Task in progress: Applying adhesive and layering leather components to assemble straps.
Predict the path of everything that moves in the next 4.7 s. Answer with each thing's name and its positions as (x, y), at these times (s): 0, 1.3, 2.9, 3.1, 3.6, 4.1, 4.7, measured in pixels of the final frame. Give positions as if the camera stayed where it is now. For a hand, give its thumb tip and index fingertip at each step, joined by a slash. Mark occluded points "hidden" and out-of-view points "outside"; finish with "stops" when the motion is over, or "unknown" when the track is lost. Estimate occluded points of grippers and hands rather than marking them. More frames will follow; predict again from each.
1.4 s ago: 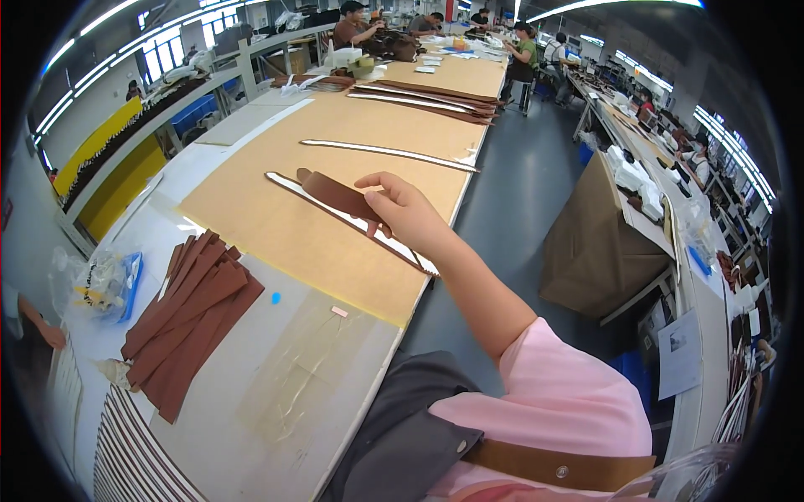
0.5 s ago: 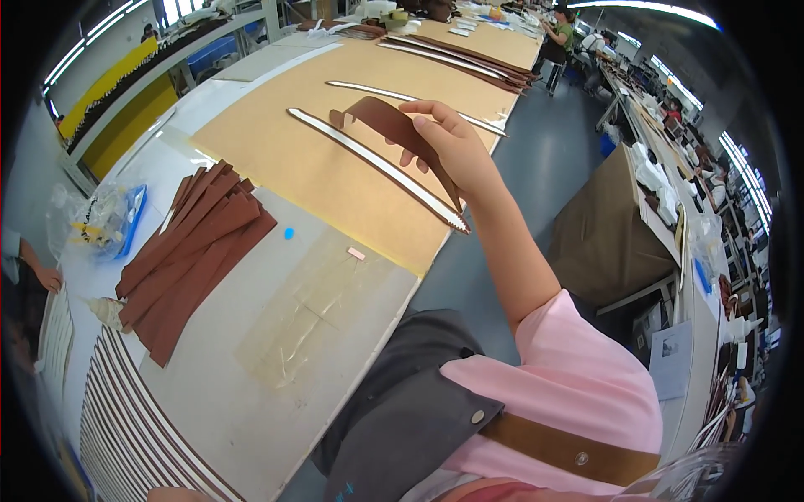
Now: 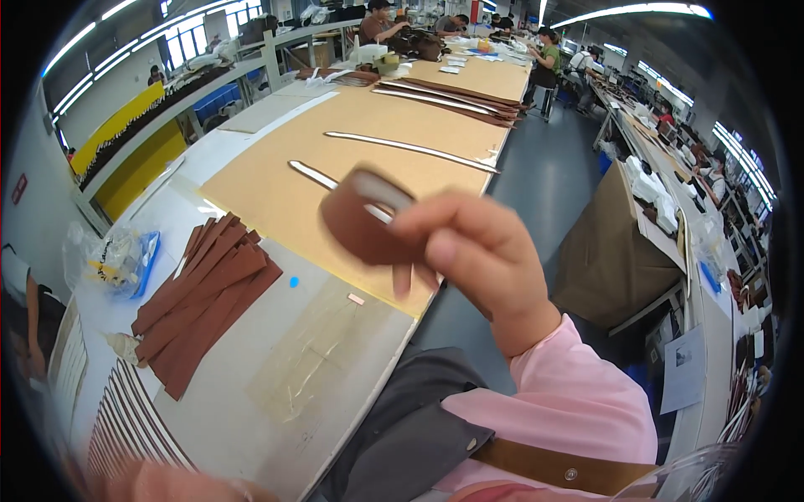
brown leather strap with white lining: (358, 228) (295, 404) (263, 432) (262, 433) (265, 423) (276, 411) (278, 406)
right hand: (427, 247)/(390, 231) (374, 359)/(344, 354) (360, 344)/(344, 334) (361, 342)/(345, 331) (363, 345)/(346, 333) (354, 359)/(338, 338) (353, 359)/(339, 339)

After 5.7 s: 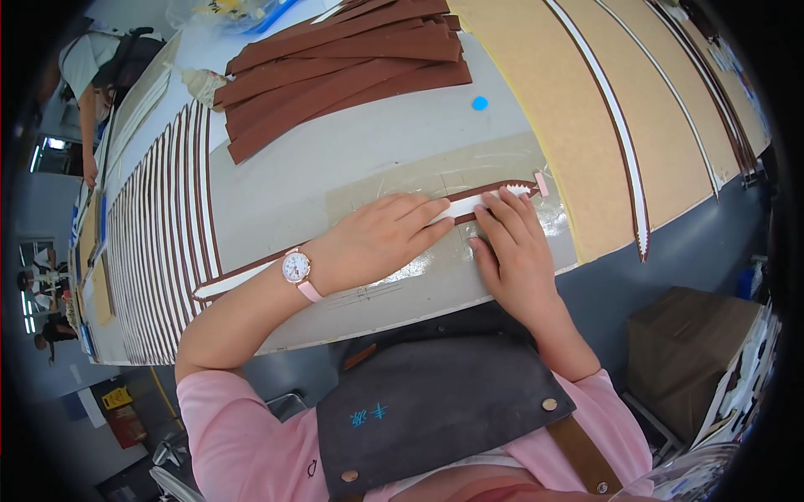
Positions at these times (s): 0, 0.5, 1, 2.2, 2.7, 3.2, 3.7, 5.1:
brown leather strap with white lining: (345, 238) (451, 207) (452, 208) (312, 250) (297, 258) (316, 250) (316, 251) (307, 257)
left hand: (415, 242)/(450, 221) (413, 242)/(447, 222) (409, 243)/(446, 220) (409, 246)/(451, 228) (398, 246)/(403, 199) (417, 243)/(442, 216) (418, 242)/(440, 217) (396, 246)/(402, 230)
right hand: (478, 241)/(481, 210) (476, 244)/(480, 210) (504, 244)/(512, 217) (462, 224)/(448, 192) (461, 224)/(453, 194) (467, 223)/(453, 197) (479, 244)/(458, 216) (419, 274)/(410, 230)

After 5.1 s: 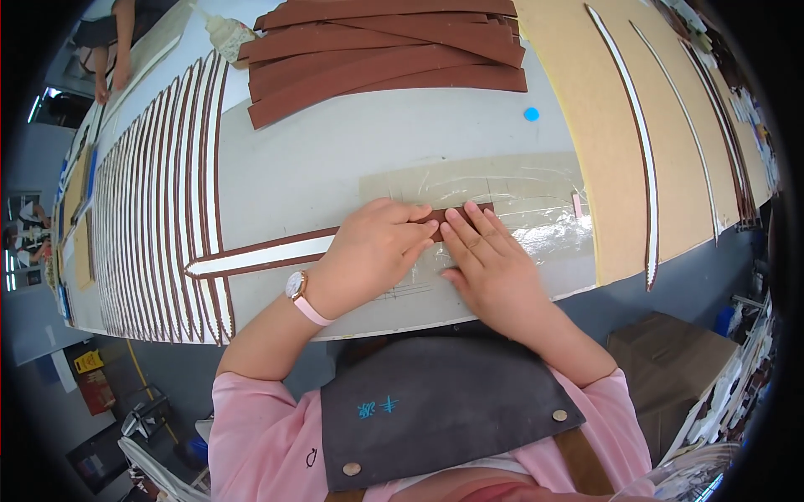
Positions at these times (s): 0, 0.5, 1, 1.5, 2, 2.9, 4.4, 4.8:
brown leather strap with white lining: (327, 243) (329, 242) (334, 244) (326, 248) (315, 241) (317, 234) (318, 233) (305, 234)
left hand: (425, 243)/(434, 228) (423, 246)/(432, 220) (448, 233)/(468, 203) (441, 253)/(454, 202) (391, 243)/(430, 215) (414, 249)/(429, 209) (415, 249)/(432, 209) (392, 251)/(407, 230)
right hand: (444, 274)/(442, 228) (482, 231)/(488, 189) (487, 216)/(485, 217) (499, 231)/(492, 203) (495, 220)/(493, 213) (499, 242)/(490, 220) (506, 247)/(491, 222) (508, 245)/(495, 222)

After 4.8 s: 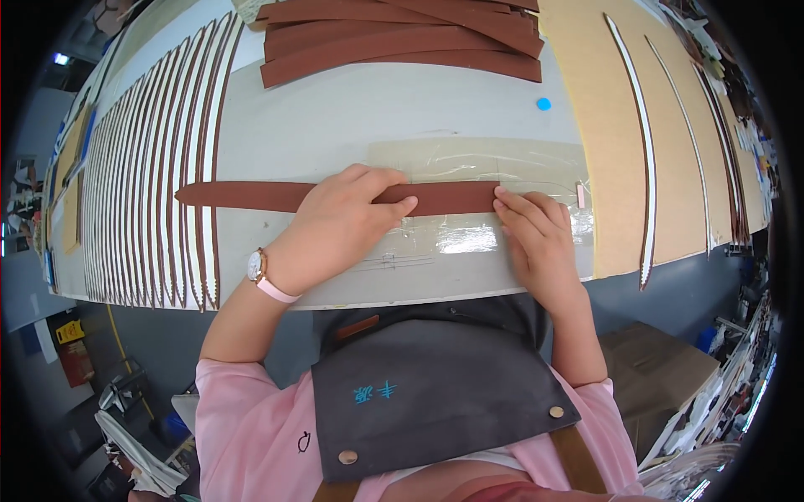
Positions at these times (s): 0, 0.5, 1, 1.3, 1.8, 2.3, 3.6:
brown leather strap with white lining: (304, 197) (305, 201) (308, 200) (310, 200) (320, 197) (315, 199) (153, 85)
small blue chalk disc: (543, 104) (543, 104) (538, 110) (426, 174) (422, 186) (423, 211) (538, 118)
right hand: (509, 229)/(498, 204) (537, 165)/(539, 138) (538, 116)/(545, 117) (431, 177)/(436, 167) (432, 185)/(434, 180) (435, 209)/(439, 207) (332, 224)/(337, 131)

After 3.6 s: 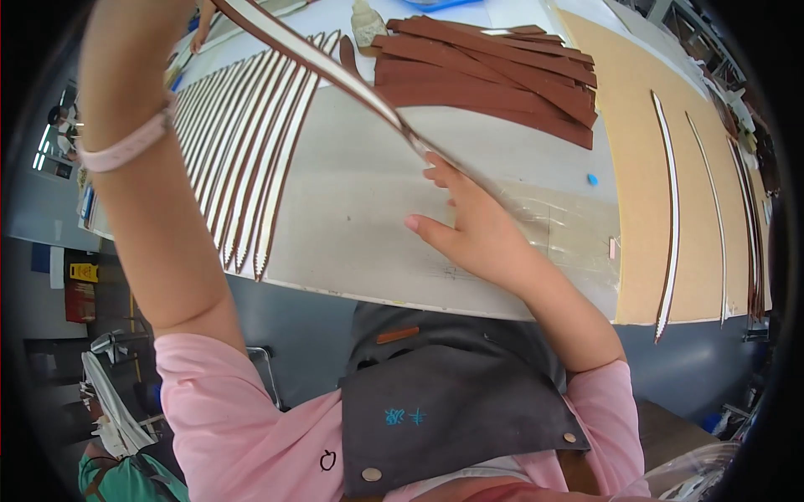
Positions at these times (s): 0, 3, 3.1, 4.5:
brown leather strap with white lining: (320, 63) (288, 245) (325, 254) (490, 263)
left hand: outside (196, 302)/(217, 216) (257, 309)/(276, 222) (432, 285)/(461, 256)
right hand: (414, 227)/(432, 155) (576, 206)/(543, 194) (591, 218)/(567, 207) (606, 282)/(623, 260)

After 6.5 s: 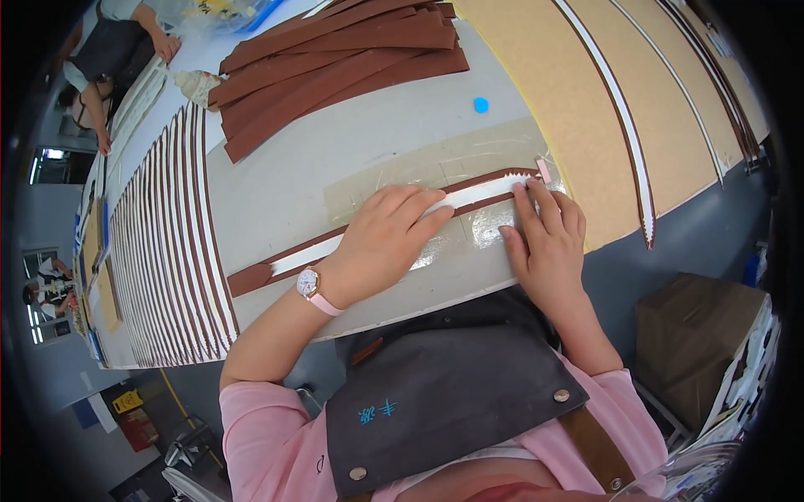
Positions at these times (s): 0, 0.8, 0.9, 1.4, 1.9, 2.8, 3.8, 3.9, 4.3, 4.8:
brown leather strap with white lining: (383, 223) (454, 199) (455, 200) (455, 198) (405, 214) (322, 247) stops
left hand: (417, 233)/(446, 211) (412, 235)/(452, 215) (412, 235)/(452, 215) (414, 234)/(451, 212) (406, 243)/(446, 230) (411, 234)/(443, 211) (421, 238)/(445, 199) (422, 239)/(446, 199) (406, 246)/(419, 205) (406, 240)/(421, 218)
right hand: (508, 230)/(521, 188) (509, 236)/(525, 198) (513, 239)/(527, 203) (479, 210)/(474, 177) (463, 221)/(449, 190) (466, 221)/(451, 190) (472, 235)/(461, 209) (472, 236)/(461, 211) (478, 232)/(464, 212) (488, 235)/(467, 213)

